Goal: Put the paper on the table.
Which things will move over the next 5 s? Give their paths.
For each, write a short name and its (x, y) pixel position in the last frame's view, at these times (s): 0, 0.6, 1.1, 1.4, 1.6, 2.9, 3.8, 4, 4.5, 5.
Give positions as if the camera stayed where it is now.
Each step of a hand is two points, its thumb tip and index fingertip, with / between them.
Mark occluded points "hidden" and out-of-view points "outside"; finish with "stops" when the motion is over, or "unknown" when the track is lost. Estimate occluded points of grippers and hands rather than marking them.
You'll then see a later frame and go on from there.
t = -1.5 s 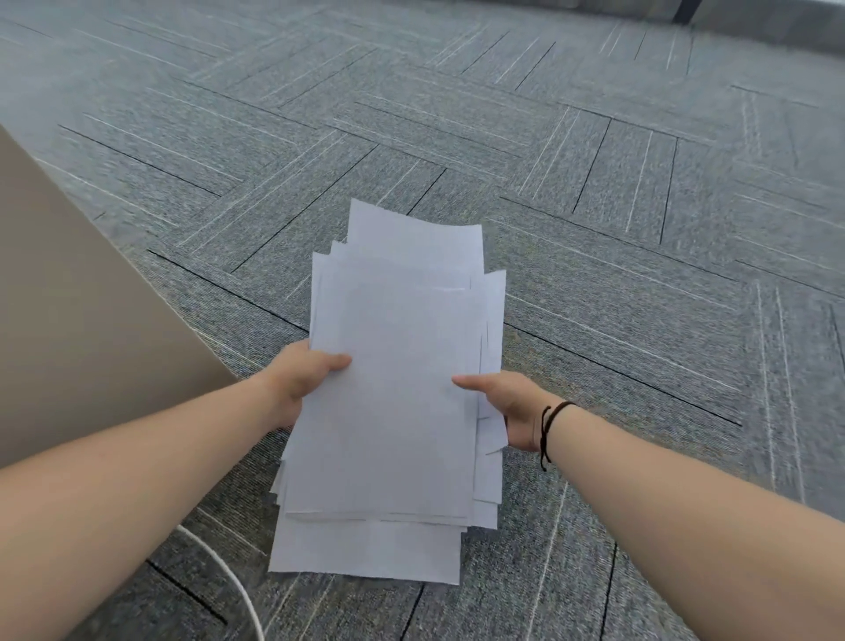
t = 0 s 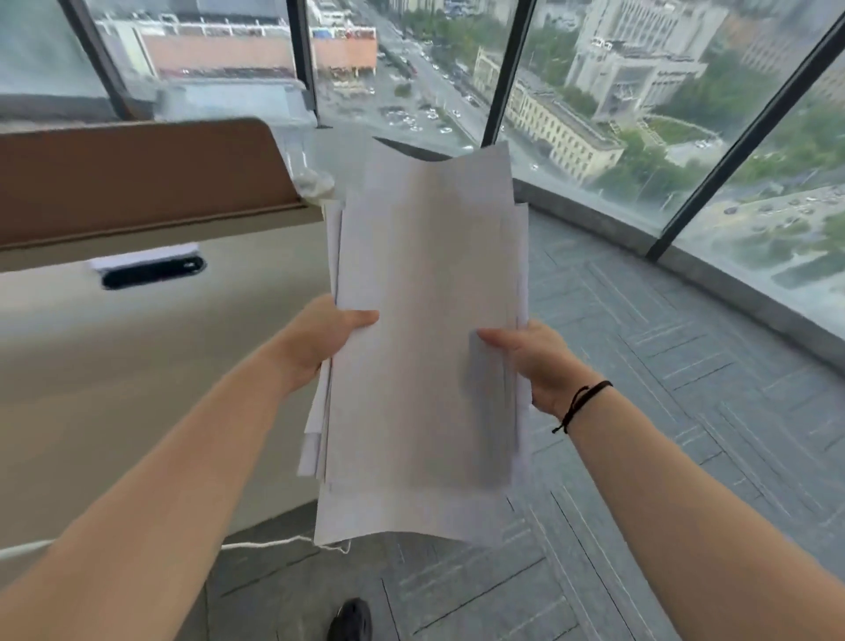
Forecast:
stack of white paper: (420, 350) (316, 256) (355, 309) (364, 321) (362, 324) (359, 327) (361, 308) (361, 310) (369, 327) (375, 329)
left hand: (378, 319)/(382, 312) (284, 305)/(267, 288) (319, 302)/(312, 298) (324, 311)/(310, 306) (328, 321)/(316, 308) (316, 343)/(312, 326) (317, 310)/(316, 308) (320, 308)/(315, 305) (320, 314)/(323, 313) (339, 346)/(333, 337)
right hand: (478, 335)/(474, 333) (376, 289)/(375, 285) (388, 281)/(385, 282) (396, 281)/(403, 286) (393, 299)/(397, 292) (384, 307)/(387, 297) (390, 250)/(398, 274) (402, 256)/(413, 273) (405, 307)/(395, 297) (425, 332)/(409, 324)

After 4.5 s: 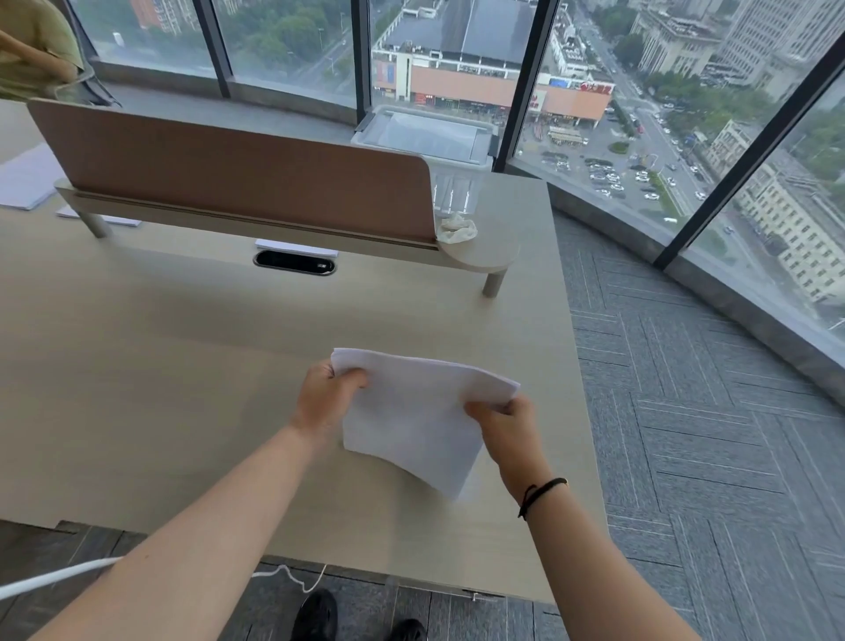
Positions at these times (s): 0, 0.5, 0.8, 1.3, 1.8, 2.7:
stack of white paper: (416, 416) (427, 417) (425, 402) (444, 375) (453, 380) (473, 349)
left hand: (369, 379)/(377, 377) (375, 422)/(378, 407) (378, 406)/(384, 393) (404, 377)/(404, 378) (417, 377)/(419, 375) (430, 342)/(430, 350)
right hand: (469, 410)/(461, 395) (487, 444)/(470, 427) (476, 440)/(466, 428) (487, 400)/(482, 395) (486, 392)/(485, 390) (518, 364)/(514, 358)

